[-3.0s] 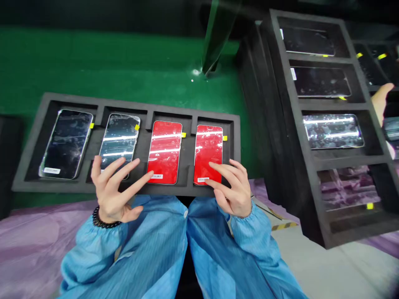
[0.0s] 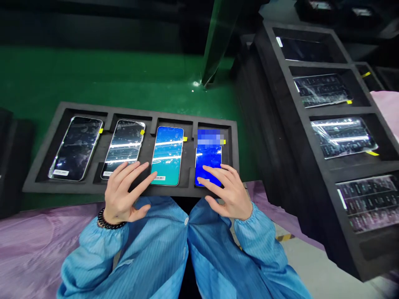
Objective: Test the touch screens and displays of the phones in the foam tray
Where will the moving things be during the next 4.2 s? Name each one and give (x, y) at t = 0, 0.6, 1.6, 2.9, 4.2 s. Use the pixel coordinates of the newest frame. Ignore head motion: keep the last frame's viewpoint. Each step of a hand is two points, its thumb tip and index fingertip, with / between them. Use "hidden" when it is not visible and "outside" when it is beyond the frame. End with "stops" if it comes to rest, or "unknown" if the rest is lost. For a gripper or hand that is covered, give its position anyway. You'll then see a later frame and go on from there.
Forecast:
smartphone with lit test screen: (167, 155) (167, 155) (167, 155) (178, 212) (190, 216)
left hand: (149, 207)/(155, 175) (148, 203)/(154, 174) (158, 157)/(164, 135) (177, 207)/(172, 183) (183, 205)/(190, 182)
right hand: (207, 194)/(198, 180) (208, 194)/(200, 175) (210, 193)/(204, 173) (203, 195)/(206, 209) (188, 196)/(187, 209)

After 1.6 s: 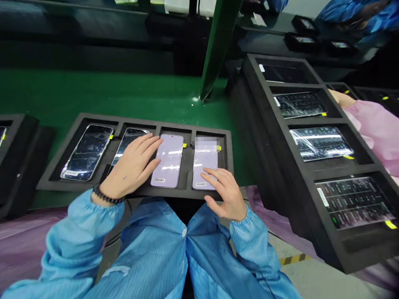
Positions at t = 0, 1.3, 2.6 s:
smartphone with lit test screen: (168, 160) (176, 208) (187, 214)
left hand: (160, 160)/(166, 141) (176, 202)/(172, 182) (181, 202)/(188, 183)
right hand: (206, 194)/(200, 175) (199, 189)/(201, 204) (186, 186)/(184, 199)

